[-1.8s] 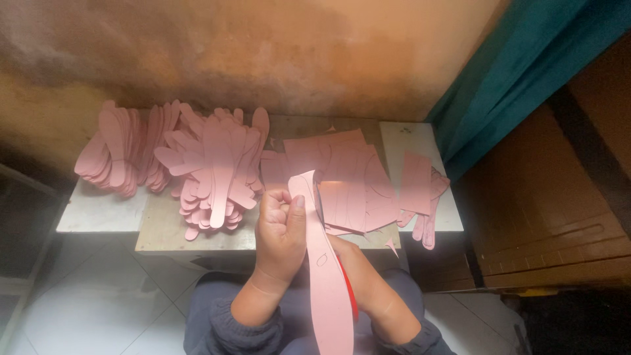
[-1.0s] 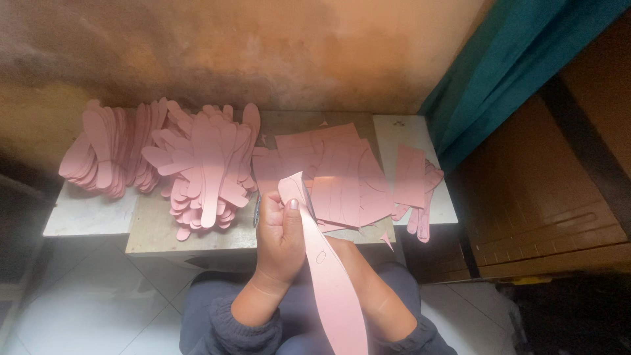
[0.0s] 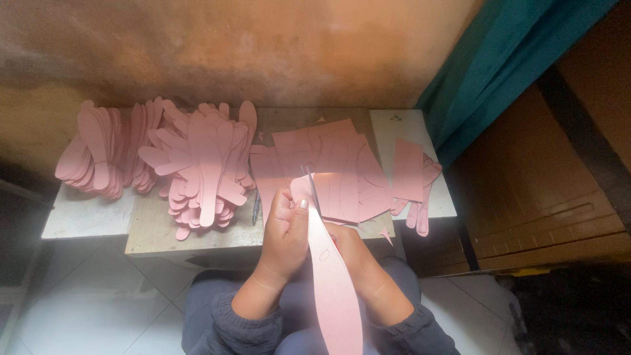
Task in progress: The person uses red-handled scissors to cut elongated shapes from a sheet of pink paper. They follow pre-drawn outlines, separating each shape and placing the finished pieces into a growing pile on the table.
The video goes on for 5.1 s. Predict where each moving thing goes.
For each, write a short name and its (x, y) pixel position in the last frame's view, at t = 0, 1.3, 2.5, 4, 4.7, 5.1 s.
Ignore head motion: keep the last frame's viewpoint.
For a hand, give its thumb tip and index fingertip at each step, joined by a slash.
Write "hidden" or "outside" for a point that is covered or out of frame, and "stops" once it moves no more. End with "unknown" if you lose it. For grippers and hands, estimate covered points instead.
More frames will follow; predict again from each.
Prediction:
red-handled scissors: (318, 209) (334, 230) (337, 223) (321, 247) (326, 246) (326, 244)
elongated pink paper cutout: (326, 262) (298, 275) (308, 234) (277, 192) (278, 190) (291, 199)
left hand: (304, 204)/(309, 204) (304, 211)/(315, 200) (284, 188)/(287, 191) (277, 195)/(284, 195) (279, 195)/(283, 197) (289, 202)/(294, 203)
right hand: (311, 244)/(309, 241) (327, 240)/(328, 245) (315, 251)/(305, 229) (316, 263)/(314, 265) (321, 259)/(319, 264) (314, 264)/(309, 256)

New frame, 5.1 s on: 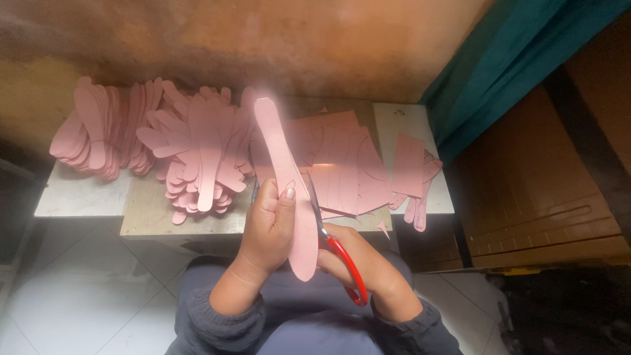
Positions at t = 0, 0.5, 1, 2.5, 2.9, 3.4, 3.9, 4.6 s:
red-handled scissors: (324, 235) (326, 235) (324, 235) (322, 235) (328, 234) (328, 234) (332, 246) (330, 245)
elongated pink paper cutout: (291, 187) (294, 190) (288, 188) (282, 187) (299, 198) (297, 196) (295, 214) (294, 216)
left hand: (290, 190)/(294, 192) (291, 192)/(295, 195) (286, 192)/(294, 197) (281, 190)/(286, 195) (297, 198)/(303, 203) (296, 196)/(300, 202) (280, 186)/(286, 192) (278, 187)/(286, 193)
right hand: (311, 253)/(307, 245) (317, 246)/(313, 252) (316, 254)/(313, 261) (319, 248)/(312, 252) (317, 244)/(311, 240) (321, 241)/(314, 244) (314, 254)/(313, 255) (312, 253)/(311, 258)

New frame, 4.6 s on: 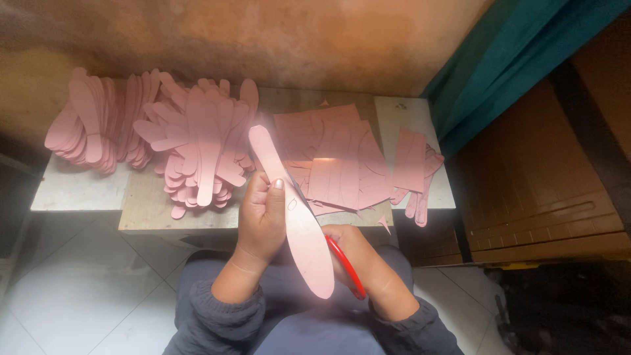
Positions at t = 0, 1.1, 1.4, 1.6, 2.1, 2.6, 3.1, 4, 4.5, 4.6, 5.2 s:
red-handled scissors: (330, 241) (334, 252) (336, 249) (335, 250) (338, 263) (350, 206) (353, 212) (365, 213) (367, 140) (367, 142) (382, 161)
elongated pink paper cutout: (295, 211) (307, 226) (307, 220) (306, 217) (310, 216) (236, 180) (214, 142) stops
pink paper sheet with drawn outlines: (336, 163) (336, 163) (336, 163) (336, 163) (336, 163) (336, 163) (336, 163) (339, 147) (306, 104) (301, 107) (289, 98)
left hand: (279, 182)/(286, 188) (293, 187)/(303, 192) (294, 185)/(305, 188) (293, 185)/(304, 186) (299, 185)/(308, 191) (226, 154)/(231, 152) (197, 110)/(153, 90) (319, 163)/(312, 154) (278, 142)/(285, 133) (274, 142)/(284, 134) (271, 158)/(284, 136)
right hand: (313, 248)/(311, 253) (308, 246)/(307, 243) (310, 239)/(311, 247) (311, 237)/(312, 247) (308, 226)/(304, 228) (337, 217)/(343, 218) (342, 220)/(345, 225) (350, 220)/(357, 219) (344, 161)/(350, 157) (342, 160)/(349, 152) (349, 182)/(346, 175)

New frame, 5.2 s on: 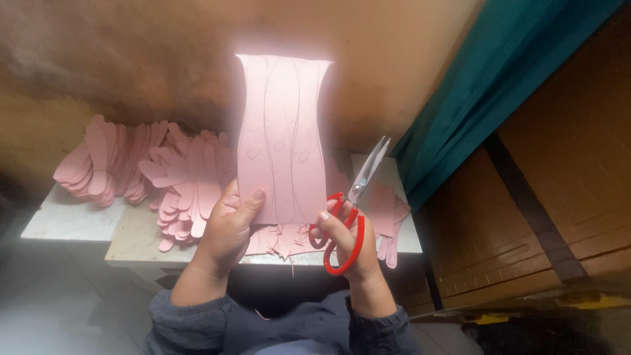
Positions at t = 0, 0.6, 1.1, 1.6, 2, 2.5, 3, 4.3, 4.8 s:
red-handled scissors: (353, 199) (354, 208) (298, 243) (311, 237) (314, 240) (317, 241) (324, 240) (323, 248) (323, 247)
pink paper sheet with drawn outlines: (282, 141) (286, 139) (255, 130) (284, 121) (283, 127) (274, 136) (263, 145) (281, 148) (298, 156)
left hand: (261, 192)/(273, 175) (260, 186)/(267, 174) (247, 182)/(256, 177) (281, 190)/(276, 212) (289, 195)/(291, 214) (294, 202)/(297, 217) (298, 207)/(299, 209) (294, 210)/(299, 206) (300, 217)/(306, 212)
right hand: (325, 215)/(324, 210) (328, 219)/(329, 216) (286, 265)/(280, 249) (294, 259)/(292, 241) (298, 257)/(298, 240) (304, 254)/(300, 237) (311, 250)/(310, 251) (318, 261)/(319, 266) (317, 262)/(314, 267)

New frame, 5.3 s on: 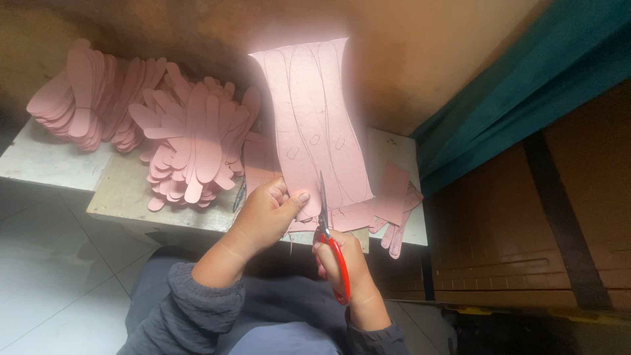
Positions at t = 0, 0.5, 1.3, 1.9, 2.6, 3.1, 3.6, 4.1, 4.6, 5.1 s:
red-handled scissors: (326, 233) (311, 236) (303, 236) (305, 240) (306, 240) (306, 237) (306, 240) (306, 239) (310, 241) (311, 241)
pink paper sheet with drawn outlines: (312, 130) (291, 131) (304, 149) (298, 145) (298, 145) (312, 158) (310, 157) (310, 155) (316, 159) (314, 158)
left hand: (306, 196)/(312, 190) (280, 167)/(274, 181) (285, 173)/(275, 181) (282, 176)/(282, 175) (283, 176)/(281, 173) (291, 183)/(279, 185) (290, 182)/(289, 179) (289, 180)/(288, 179) (295, 188)/(289, 190) (294, 187)/(292, 183)
right hand: (318, 245)/(316, 253) (305, 245)/(304, 254) (298, 256)/(286, 258) (294, 250)/(291, 260) (300, 253)/(298, 264) (304, 258)/(293, 269) (299, 253)/(294, 261) (300, 253)/(297, 265) (302, 252)/(300, 262) (305, 253)/(304, 266)

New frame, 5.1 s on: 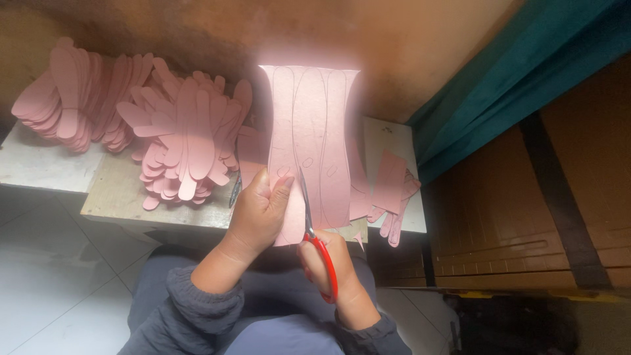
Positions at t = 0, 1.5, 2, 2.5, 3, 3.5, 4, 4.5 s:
red-handled scissors: (310, 233) (306, 235) (308, 235) (309, 237) (301, 240) (311, 245) stops
pink paper sheet with drawn outlines: (309, 150) (312, 168) (311, 168) (309, 168) (295, 179) (304, 184) (301, 183) (299, 190)
left hand: (290, 180)/(287, 176) (284, 180)/(283, 190) (285, 180)/(286, 189) (283, 179)/(285, 188) (264, 168)/(263, 178) (276, 177)/(278, 183) (272, 178)/(277, 186) (269, 171)/(268, 181)
right hand: (304, 245)/(303, 258) (302, 245)/(299, 257) (305, 239)/(296, 250) (309, 240)/(302, 247) (300, 247)/(296, 253) (294, 252)/(287, 256) (291, 256)/(287, 259) (293, 259)/(288, 259)

